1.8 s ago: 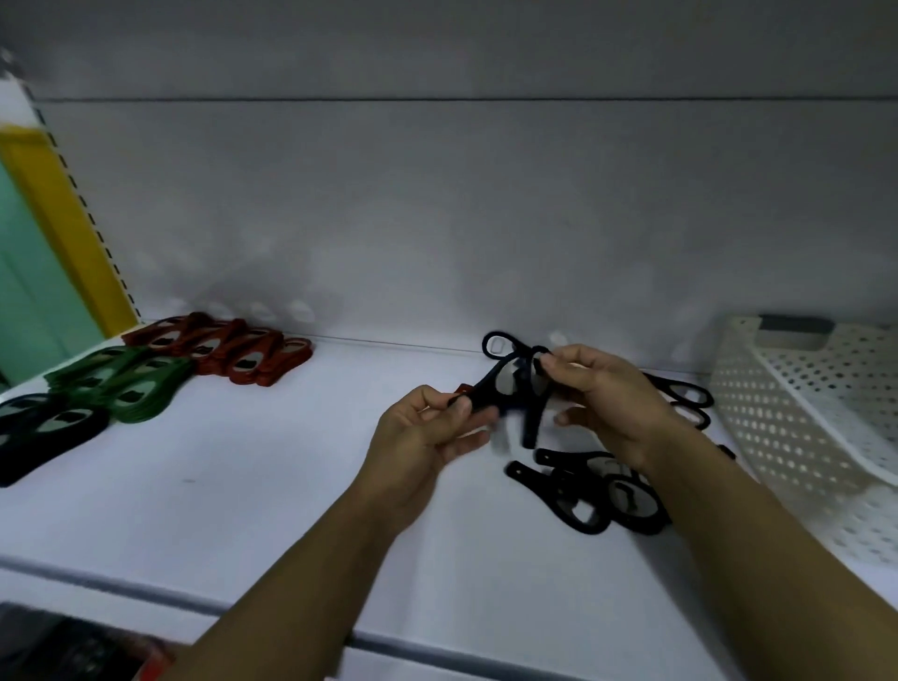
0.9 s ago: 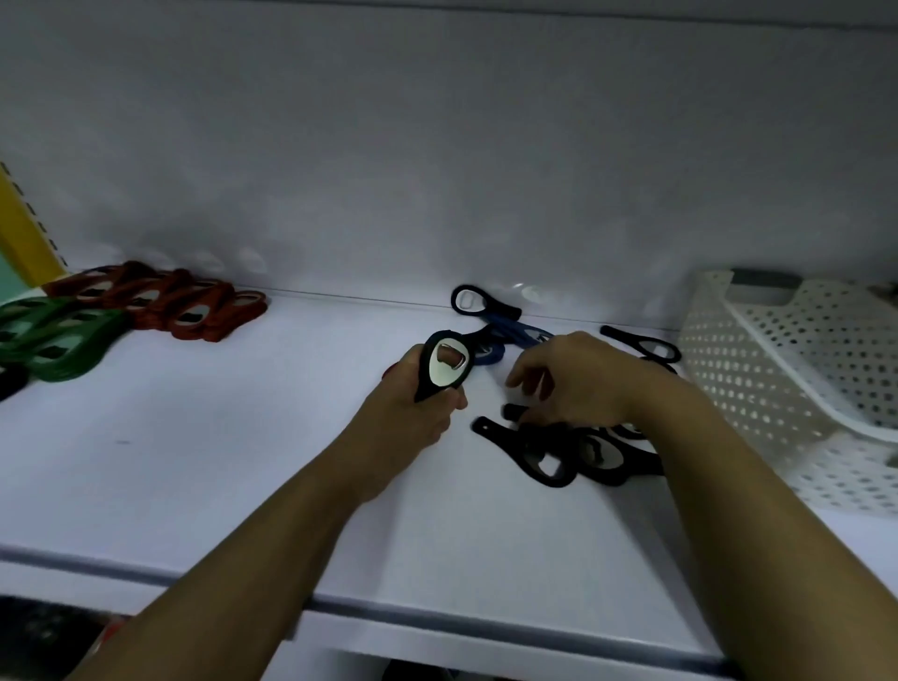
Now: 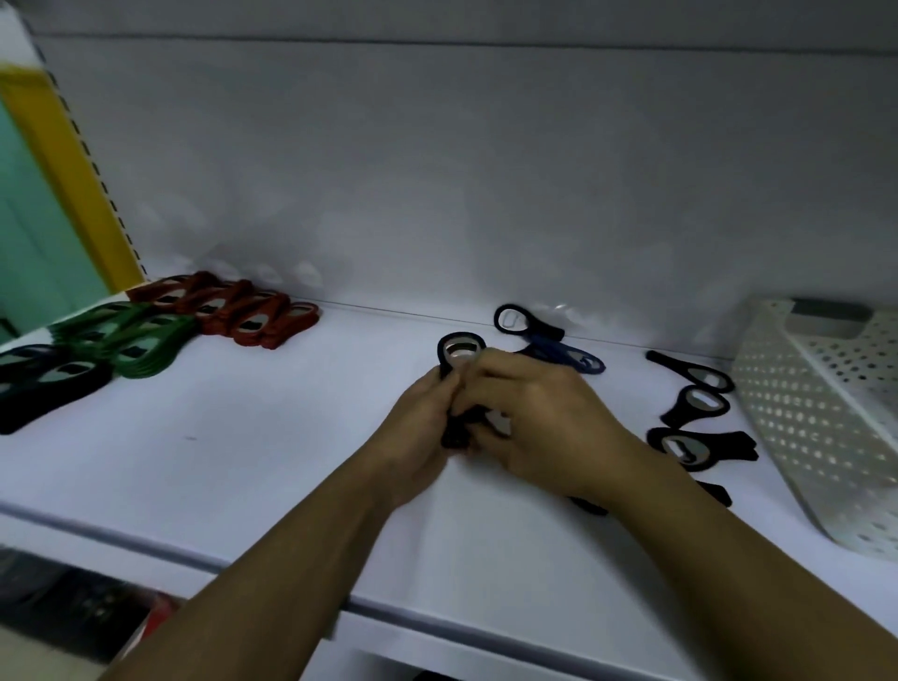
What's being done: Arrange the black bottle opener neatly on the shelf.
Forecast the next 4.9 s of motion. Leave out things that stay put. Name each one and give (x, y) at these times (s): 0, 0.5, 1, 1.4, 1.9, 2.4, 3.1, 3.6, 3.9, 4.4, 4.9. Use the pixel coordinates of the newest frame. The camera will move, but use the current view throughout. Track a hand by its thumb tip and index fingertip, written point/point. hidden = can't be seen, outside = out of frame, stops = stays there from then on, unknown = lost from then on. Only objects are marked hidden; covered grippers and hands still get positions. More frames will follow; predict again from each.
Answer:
black bottle opener stack: (459, 376) (478, 395) (469, 393) (443, 387) (502, 403) (476, 384) (449, 375) (463, 394) (417, 421) (210, 461) (56, 479)
black bottle opener: (589, 506) (577, 483) (562, 408) (486, 427) hidden hidden hidden hidden hidden hidden hidden
black bottle opener: (651, 479) (651, 479) (651, 479) (627, 465) (608, 453) (569, 406) (466, 428) hidden hidden hidden hidden
left hand: (471, 358)/(493, 379) (481, 390)/(493, 389) (469, 391)/(492, 382) (471, 369)/(493, 379) (509, 409)/(514, 399) (487, 381)/(493, 391) (425, 349)/(485, 361) (432, 346)/(494, 385) (419, 370)/(450, 428) (230, 361)/(285, 468) outside/(138, 427)
right hand: (466, 427)/(448, 412) (523, 483)/(511, 428) (525, 375)/(532, 363) (453, 435)/(452, 421) (555, 446)/(562, 418) (536, 363)/(535, 356) (440, 429)/(434, 416) (492, 367)/(484, 348) (447, 384)/(442, 377) (263, 392)/(264, 417) (145, 406)/(146, 439)

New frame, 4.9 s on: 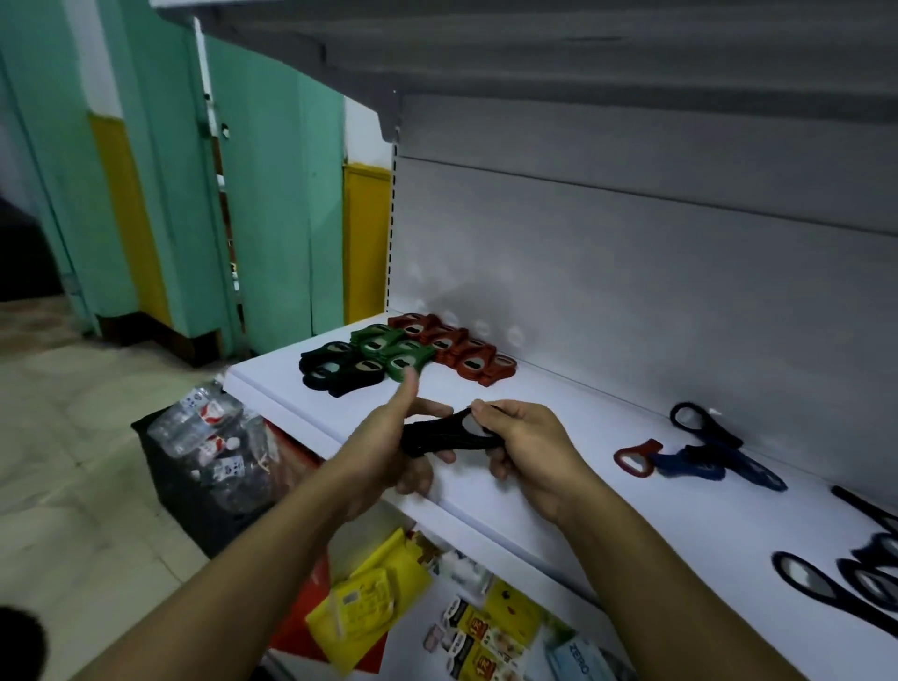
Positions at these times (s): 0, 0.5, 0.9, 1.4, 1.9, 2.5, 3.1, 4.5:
black bottle opener stack: (449, 434) (422, 434) (401, 427) (377, 408) (378, 400) (360, 391) stops
black bottle opener stack: (828, 591) (828, 591) (828, 591) (828, 591) (828, 591) (828, 591) (828, 591) (715, 518)
black bottle opener: (873, 584) (873, 584) (873, 584) (873, 584) (873, 584) (873, 584) (873, 584) (849, 578)
left hand: (413, 366)/(455, 417) (400, 342)/(402, 395) (411, 334)/(404, 387) (300, 388)/(330, 347) (320, 389)/(344, 349) (323, 387)/(349, 351) (505, 424)/(507, 383) (735, 516)/(735, 492)
right hand: (471, 406)/(462, 426) (423, 421)/(401, 432) (385, 416)/(379, 426) (370, 403)/(383, 407) (378, 385)/(378, 390) (373, 379)/(375, 384) (509, 426)/(528, 369) (840, 583)/(850, 602)

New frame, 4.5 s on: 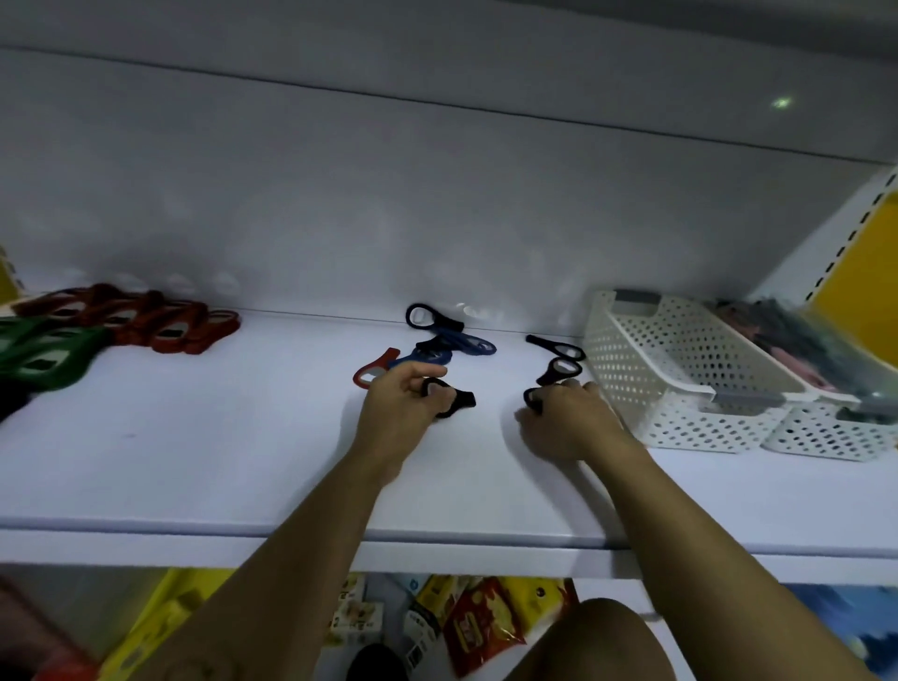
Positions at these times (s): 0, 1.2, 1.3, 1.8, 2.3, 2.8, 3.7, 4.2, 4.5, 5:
black bottle opener stack: (446, 397) (411, 392) (405, 394) (394, 394) (403, 383) (458, 367) (441, 366) (448, 383) (447, 369) (446, 373)
black bottle opener: (536, 400) (533, 402) (529, 405) (511, 418) (427, 374) hidden hidden hidden hidden hidden
black bottle opener: (560, 371) (560, 371) (560, 371) (560, 371) (560, 371) (539, 382) (500, 404) (467, 375) hidden hidden
black bottle opener: (557, 347) (557, 347) (557, 347) (557, 347) (557, 347) (557, 347) (557, 347) (557, 347) (531, 335) (513, 351)
left hand: (449, 392)/(445, 371) (412, 368)/(418, 350) (404, 363)/(407, 349) (370, 346)/(408, 351) (379, 331)/(430, 348) (467, 359)/(477, 337) (445, 341)/(464, 340) (444, 334)/(485, 345) (437, 319)/(480, 341) (445, 332)/(470, 340)
right hand: (526, 409)/(537, 418) (442, 374)/(437, 400) (472, 378)/(471, 372) (466, 401)/(468, 397) (420, 338)/(417, 340) (522, 352)/(540, 346) (479, 383)/(480, 371) (462, 339)/(462, 337) (536, 324)/(534, 324) (508, 357)/(508, 332)

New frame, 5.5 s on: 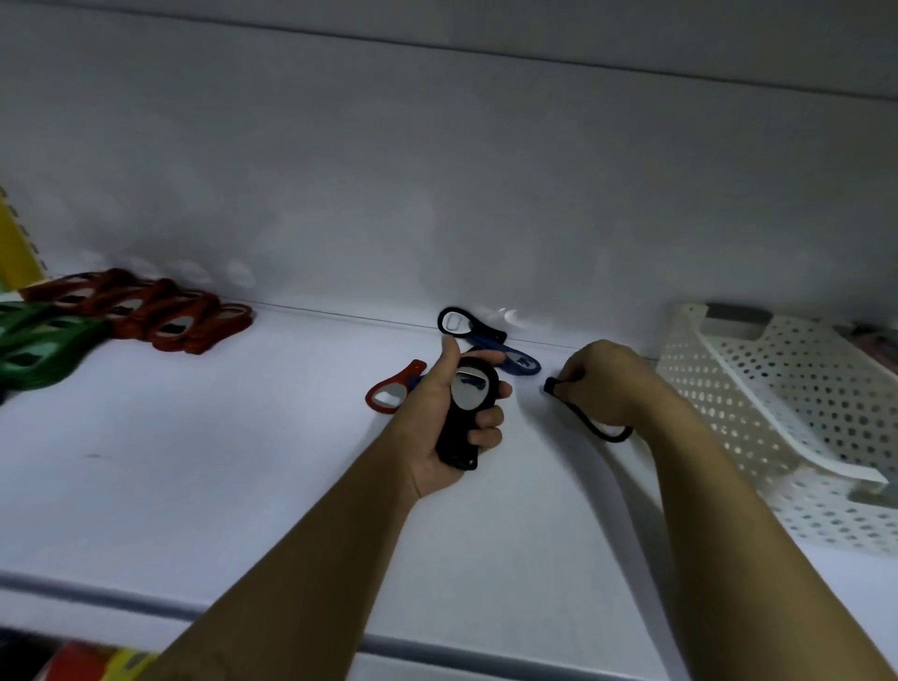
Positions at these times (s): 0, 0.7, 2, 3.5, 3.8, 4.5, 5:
black bottle opener stack: (467, 409) (450, 404) (442, 404) (444, 413) (439, 409) (393, 407) (313, 453)
black bottle opener: (586, 411) (450, 395) hidden hidden hidden hidden hidden
left hand: (458, 336)/(507, 362) (445, 343)/(483, 369) (425, 333)/(476, 359) (420, 319)/(495, 366) (416, 308)/(477, 353) (372, 325)/(436, 405) (335, 341)/(345, 471)
right hand: (554, 380)/(572, 396) (456, 455)/(453, 434) (467, 337)/(459, 320) (432, 492)/(403, 360) (427, 478)/(402, 373) (367, 481)/(383, 327) (339, 394)/(321, 401)

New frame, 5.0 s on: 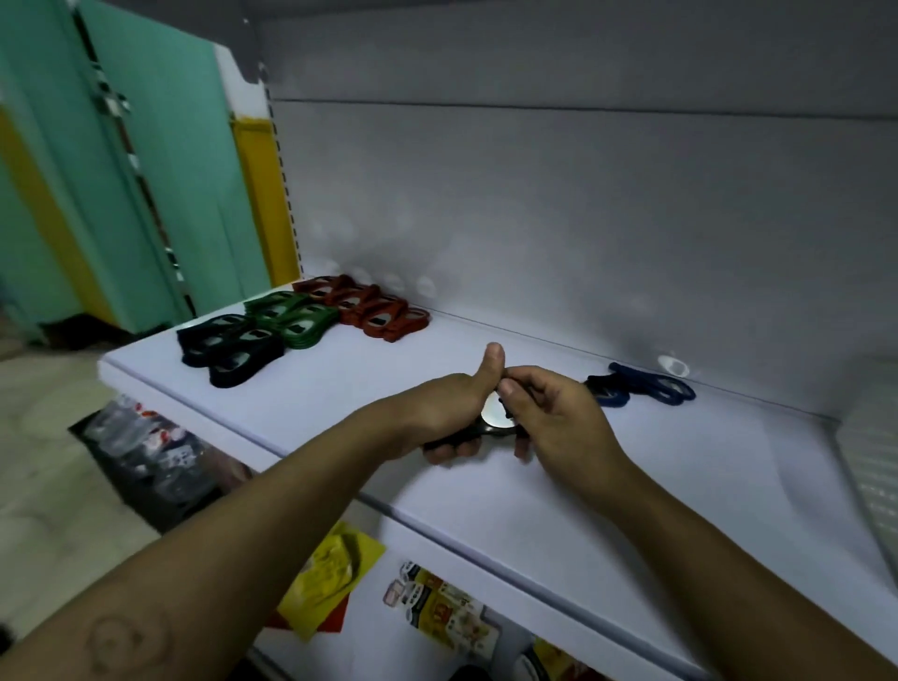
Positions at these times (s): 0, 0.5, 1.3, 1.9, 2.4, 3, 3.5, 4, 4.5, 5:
black bottle opener stack: (480, 420) (400, 388) (302, 382) (289, 387) (287, 385) (279, 357) (263, 367) stops
black bottle opener: (603, 383) (603, 383) (603, 383) (603, 383) (603, 383) (603, 383) (601, 385) (599, 386) (590, 392) (572, 355)
blue bottle opener: (608, 396) (608, 396) (608, 396) (608, 396) (608, 396) (608, 396) (590, 397) (573, 398) (561, 397) hidden
left hand: (506, 341)/(500, 440) (394, 414)/(373, 388) (246, 398)/(235, 401) (258, 406)/(235, 386) (193, 380)/(237, 358) (242, 354)/(269, 339) (483, 406)/(494, 371) (571, 395)/(562, 374) (553, 396)/(550, 386) (558, 369)/(558, 352)
right hand: (501, 382)/(488, 385) (401, 349)/(393, 369) (281, 362)/(278, 378) (285, 362)/(325, 362) (277, 364)/(280, 368) (295, 348)/(323, 331) (534, 375)/(520, 358) (593, 395)/(593, 395) (586, 400)/(576, 377) (582, 343)/(586, 344)

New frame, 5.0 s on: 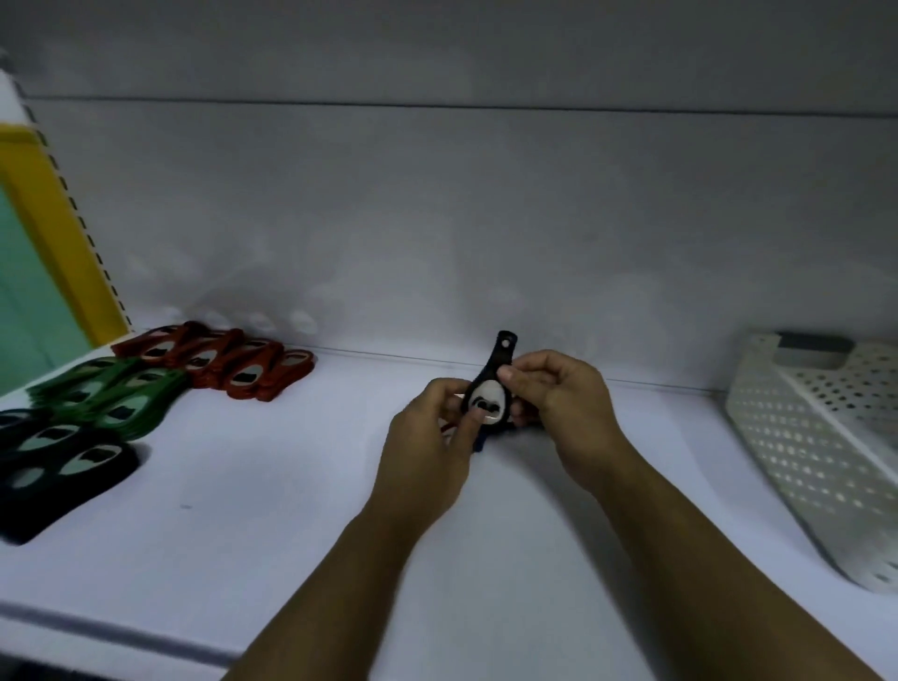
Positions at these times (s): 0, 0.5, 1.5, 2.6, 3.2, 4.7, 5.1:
black bottle opener: (491, 386) (351, 423) outside outside outside stops
left hand: (479, 406)/(475, 385) (309, 419)/(329, 403) outside outside outside (463, 441)/(437, 397) (440, 431)/(447, 426)
right hand: (500, 371)/(503, 370) (384, 400)/(381, 379) (53, 443)/(40, 459) outside (56, 424)/(63, 416) (459, 439)/(469, 390) (451, 436)/(458, 417)

